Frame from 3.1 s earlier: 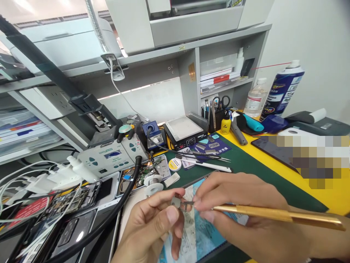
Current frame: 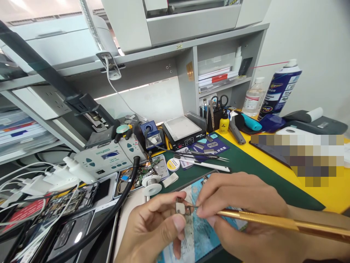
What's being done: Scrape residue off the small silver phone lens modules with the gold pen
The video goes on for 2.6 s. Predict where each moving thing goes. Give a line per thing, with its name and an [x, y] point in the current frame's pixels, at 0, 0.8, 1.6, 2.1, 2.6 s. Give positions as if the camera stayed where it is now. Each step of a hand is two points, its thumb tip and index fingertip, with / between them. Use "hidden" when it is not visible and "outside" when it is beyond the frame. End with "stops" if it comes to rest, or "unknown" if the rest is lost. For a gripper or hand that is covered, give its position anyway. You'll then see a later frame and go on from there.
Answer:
gold pen-shaped scraper knife: [264, 220] [263, 216] [256, 211] [231, 186] [222, 187]
small silver phone lens module: [183, 208] [181, 207] [178, 206] [179, 212] [180, 218]
left hand: [190, 217]/[187, 195] [183, 213]/[188, 196] [179, 210]/[186, 193] unknown
right hand: [214, 210]/[205, 221] [210, 209]/[198, 221] [206, 210]/[194, 217] [202, 204]/[202, 206] [200, 214]/[197, 206]

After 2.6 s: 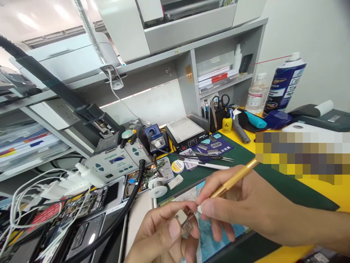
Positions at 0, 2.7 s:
right hand: [202, 215]/[200, 208] [207, 222]/[210, 218]

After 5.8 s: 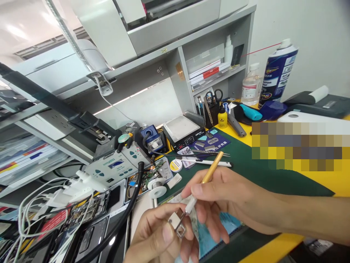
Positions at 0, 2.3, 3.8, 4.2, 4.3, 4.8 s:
gold pen-shaped scraper knife: [203, 183] [208, 230] [200, 229] [200, 220] [199, 216] [198, 216]
right hand: [190, 188]/[185, 203] [214, 236]/[209, 249] [206, 234]/[196, 237] [218, 233]/[203, 235] [223, 233]/[203, 235] [225, 224]/[204, 231]

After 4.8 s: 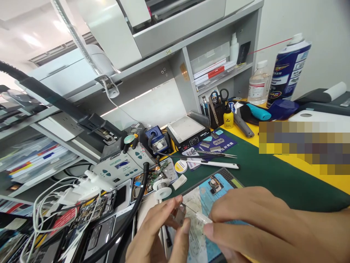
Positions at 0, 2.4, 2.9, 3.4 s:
gold pen-shaped scraper knife: [206, 220] [239, 246] [246, 233] [252, 205]
small silver phone lens module: [179, 215] hidden [181, 214] [187, 213]
right hand: [234, 229]/[212, 236] [225, 220]/[207, 232] [224, 220]/[213, 230] [223, 208]/[214, 219]

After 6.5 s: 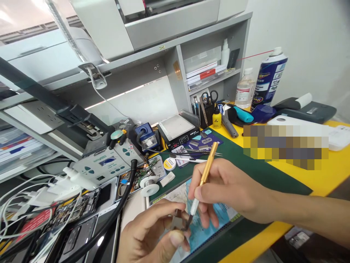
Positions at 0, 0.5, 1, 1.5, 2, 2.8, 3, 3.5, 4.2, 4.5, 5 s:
gold pen-shaped scraper knife: [203, 183] [205, 180] [203, 179] [201, 184] [205, 191] [230, 216] [230, 213] [208, 199] [207, 202] [227, 214] [230, 220]
small silver phone lens module: hidden hidden [178, 217] [171, 224] [167, 227] [165, 231] [165, 230] [164, 232] [161, 234] [160, 235] [161, 238]
right hand: [192, 195]/[194, 201] [194, 195]/[196, 199] [193, 192]/[197, 197] [188, 199]/[193, 211] [190, 204]/[190, 211] [206, 231]/[197, 232] [204, 230]/[195, 231] [195, 214]/[190, 218] [198, 219]/[189, 220] [205, 231]/[194, 236] [202, 237]/[194, 240]

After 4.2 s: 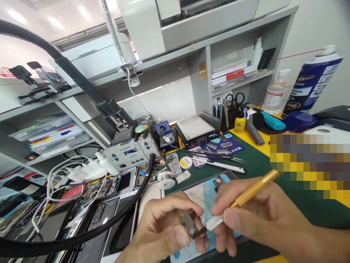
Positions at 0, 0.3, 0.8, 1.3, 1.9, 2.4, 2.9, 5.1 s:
gold pen-shaped scraper knife: [236, 204] [263, 219] [266, 225] [261, 222] [255, 217] [233, 198] [234, 201] [249, 218]
small silver phone lens module: [189, 224] [188, 224] [189, 227] [191, 230] [192, 228] [187, 213] [184, 209] [194, 213]
left hand: [188, 237]/[202, 215] [187, 240]/[200, 214] [190, 247]/[202, 214] [192, 259]/[201, 215] [193, 254]/[201, 215] [187, 222]/[196, 202] [183, 213]/[192, 195] unknown
right hand: [226, 218]/[217, 217] [233, 231]/[229, 230] [230, 235]/[228, 234] [232, 234]/[226, 235] [228, 231]/[224, 233] [218, 208]/[211, 211] [217, 213]/[211, 208] [203, 218]/[189, 207]

